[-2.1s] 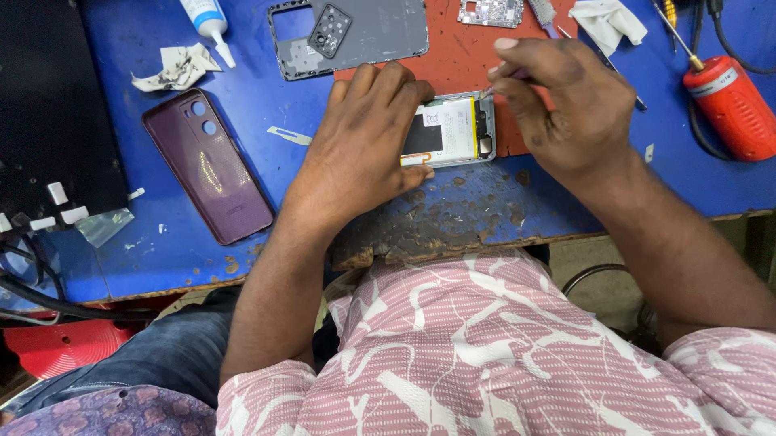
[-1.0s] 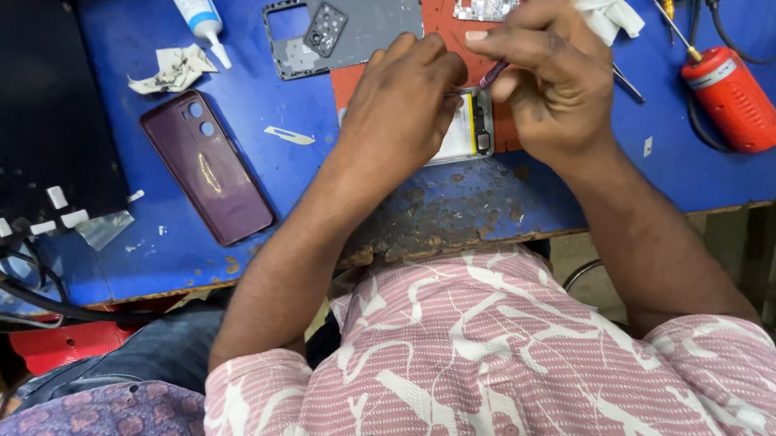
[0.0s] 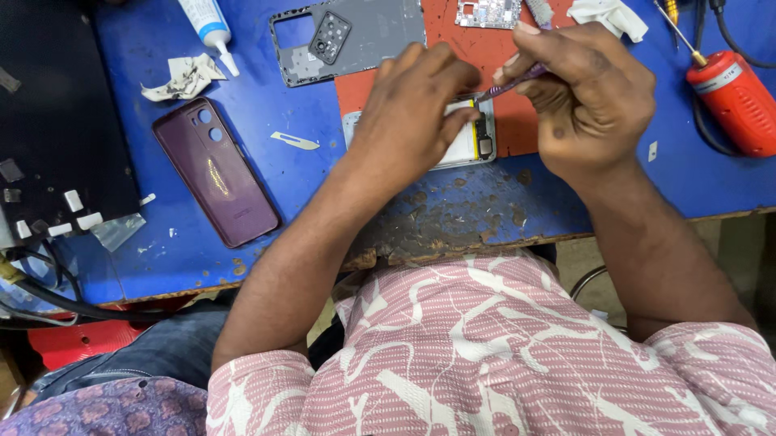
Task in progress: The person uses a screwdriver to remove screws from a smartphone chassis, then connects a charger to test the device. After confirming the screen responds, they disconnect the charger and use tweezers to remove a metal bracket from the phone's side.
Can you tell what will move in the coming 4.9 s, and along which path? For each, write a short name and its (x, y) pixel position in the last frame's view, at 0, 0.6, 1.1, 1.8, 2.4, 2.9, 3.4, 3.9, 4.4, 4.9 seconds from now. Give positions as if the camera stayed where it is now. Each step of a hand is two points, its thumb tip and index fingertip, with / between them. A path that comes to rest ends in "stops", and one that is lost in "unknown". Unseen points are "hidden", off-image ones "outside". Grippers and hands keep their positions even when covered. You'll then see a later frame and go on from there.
purple precision screwdriver: (519, 80) (516, 83) (510, 83) (524, 82) (533, 67) (556, 66) (573, 64) (525, 98) (509, 108) (498, 109)
left hand: (474, 118)/(470, 88) (372, 37)/(371, 28) (378, 28)/(384, 18) (463, 96)/(463, 78) (460, 90)/(458, 77) (480, 87)/(480, 77) (490, 87)/(488, 76) (371, 28)/(368, 4) (410, 60)/(426, 41) (467, 118)/(470, 96)
right hand: (524, 64)/(527, 41) (522, 73)/(502, 55) (522, 75)/(497, 62) (519, 67)/(518, 46) (521, 56)/(535, 30) (538, 61)/(571, 23) (554, 64)/(599, 15) (515, 85)/(520, 66) (496, 94)/(501, 79) (516, 97)/(481, 93)

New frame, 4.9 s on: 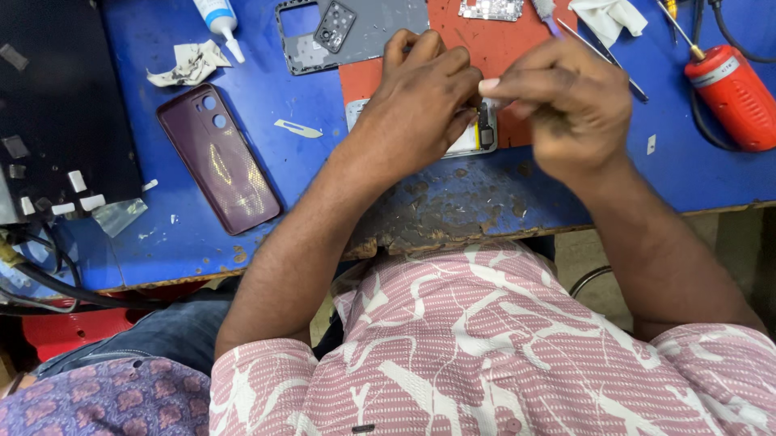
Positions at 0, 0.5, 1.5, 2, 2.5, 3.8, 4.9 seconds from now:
purple precision screwdriver: (504, 102) (513, 91) (532, 91) (528, 83) (502, 100) (503, 93) (589, 108)
left hand: (472, 112)/(476, 90) (475, 115)/(475, 95) (491, 122)/(488, 100) (384, 19)/(385, 5) (385, 21)/(400, 3) (462, 120)/(471, 93) (427, 155)/(428, 70)
right hand: (522, 91)/(488, 84) (527, 86)/(503, 73) (522, 95)/(537, 57) (517, 76)/(520, 48) (507, 94)/(491, 84) (498, 88)/(495, 61) (585, 97)/(626, 72)

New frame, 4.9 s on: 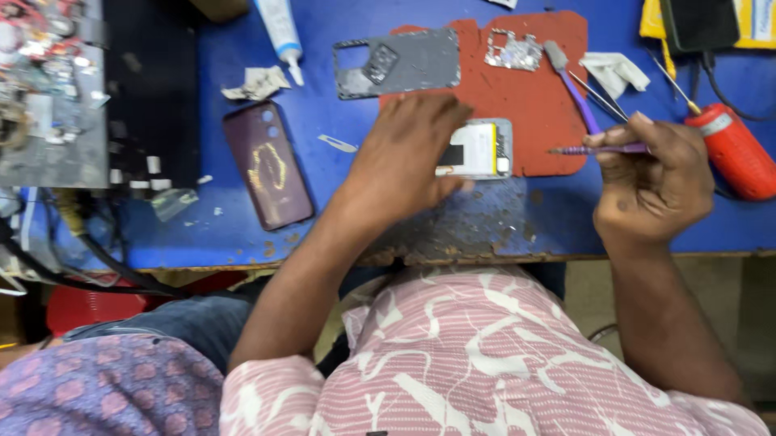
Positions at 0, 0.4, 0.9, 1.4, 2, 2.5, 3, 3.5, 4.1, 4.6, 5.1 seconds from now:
purple precision screwdriver: (603, 149) (557, 146) (541, 160) (541, 173) (539, 158) (538, 147) (541, 148) (584, 144) (589, 152) (589, 150) (553, 155)
left hand: (455, 180)/(463, 107) (453, 180)/(470, 99) (460, 187)/(471, 101) (479, 181)/(491, 99) (506, 153)/(510, 62) (493, 134)/(503, 120) (489, 149)/(502, 137) (511, 160)/(517, 151) (521, 164)/(514, 155) (452, 71)/(457, 54) (428, 61)/(431, 45)
right hand: (599, 140)/(635, 120) (547, 143)/(561, 117) (536, 151)/(537, 134) (552, 170)/(538, 167) (550, 152)/(530, 139) (542, 143)/(531, 123) (543, 144)/(541, 121) (569, 135)/(593, 110) (572, 140)/(607, 115) (579, 140)/(606, 120) (540, 150)/(557, 125)

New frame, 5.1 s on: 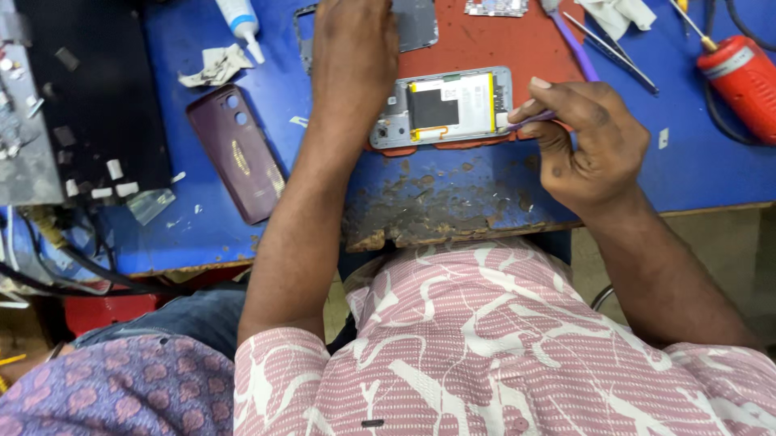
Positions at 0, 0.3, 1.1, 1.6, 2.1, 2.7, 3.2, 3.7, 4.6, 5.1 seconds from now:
purple precision screwdriver: (536, 119) (540, 117) (507, 119) (506, 118) (511, 121) (509, 117) (567, 99) (591, 88) (499, 131) (477, 136)
open smartphone chassis with battery: (441, 108) (441, 108) (441, 108) (441, 108) (441, 108) (441, 108) (441, 108) (441, 108) (486, 110) (502, 101)
left hand: (390, 16)/outside (440, 54)/(446, 38) (466, 125)/(468, 115) (468, 125)/(470, 116) (471, 124)/(473, 115) (472, 124)/(474, 115) (463, 106)/(473, 95) (323, 34)/(334, 14) (441, 163)/(419, 68) (448, 163)/(427, 71)
right hand: (522, 114)/(538, 84) (525, 115)/(541, 84) (506, 111)/(502, 99) (521, 109)/(504, 100) (523, 105)/(500, 97) (514, 116)/(506, 93) (555, 88)/(588, 57) (580, 85)/(624, 54) (486, 125)/(489, 103) (483, 127)/(465, 115)

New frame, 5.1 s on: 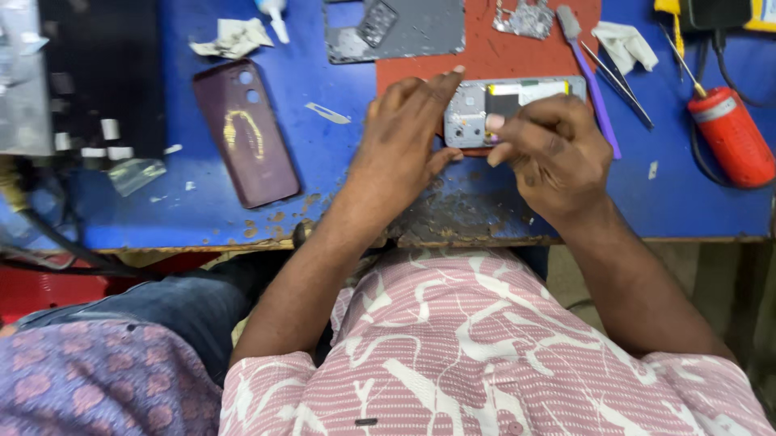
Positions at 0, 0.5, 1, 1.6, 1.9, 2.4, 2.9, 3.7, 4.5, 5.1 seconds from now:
purple precision screwdriver: (500, 136) (502, 135) (503, 135) (507, 127) (511, 126) (510, 125) (549, 102) (523, 101) (536, 120) (524, 104)
left hand: (461, 162)/(458, 69) (458, 76)/(477, 36) (445, 74)/(462, 56) (448, 97)/(461, 87) (448, 96)/(460, 89) (454, 95)/(464, 90) (483, 122)/(483, 108) (432, 35)/(426, 30) outside (467, 99)/(483, 66)
right hand: (503, 129)/(494, 114) (540, 129)/(500, 115) (527, 126)/(492, 105) (508, 124)/(499, 101) (522, 128)/(501, 98) (517, 126)/(507, 95) (535, 95)/(561, 57) (531, 99)/(525, 56) (560, 111)/(529, 90) (550, 103)/(521, 75)

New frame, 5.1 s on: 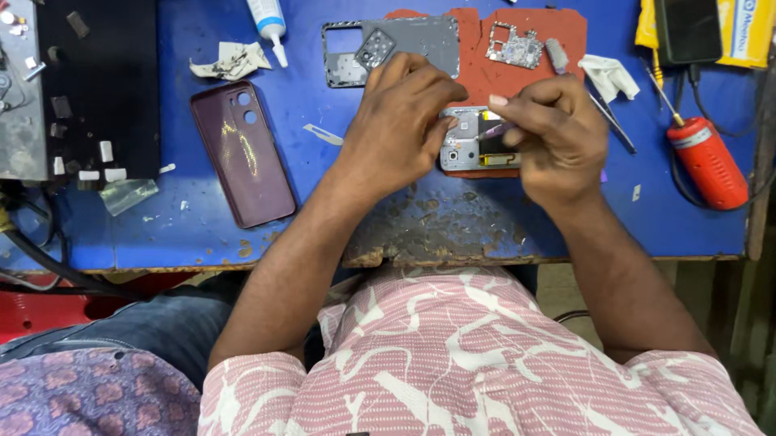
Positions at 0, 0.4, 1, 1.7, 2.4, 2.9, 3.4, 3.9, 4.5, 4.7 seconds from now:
purple precision screwdriver: (500, 128) (494, 126) (517, 97) (495, 107) (494, 102) (505, 97) (506, 104) (490, 96) (477, 106) (482, 102)
left hand: (447, 123)/(461, 93) (449, 128)/(458, 112) (423, 72)/(424, 61) (412, 61)/(413, 48) (449, 126)/(457, 107) (454, 126)/(460, 109) (454, 124)/(462, 108) (419, 75)/(423, 60) (439, 122)/(439, 112) (438, 122)/(439, 110)
right hand: (523, 127)/(495, 102) (510, 126)/(494, 95) (517, 88)/(522, 56) (508, 98)/(474, 85) (512, 100)/(484, 73) (508, 99)/(493, 64) (523, 97)/(504, 59) (489, 88)/(492, 62) (485, 96)/(475, 70) (488, 98)/(482, 72)

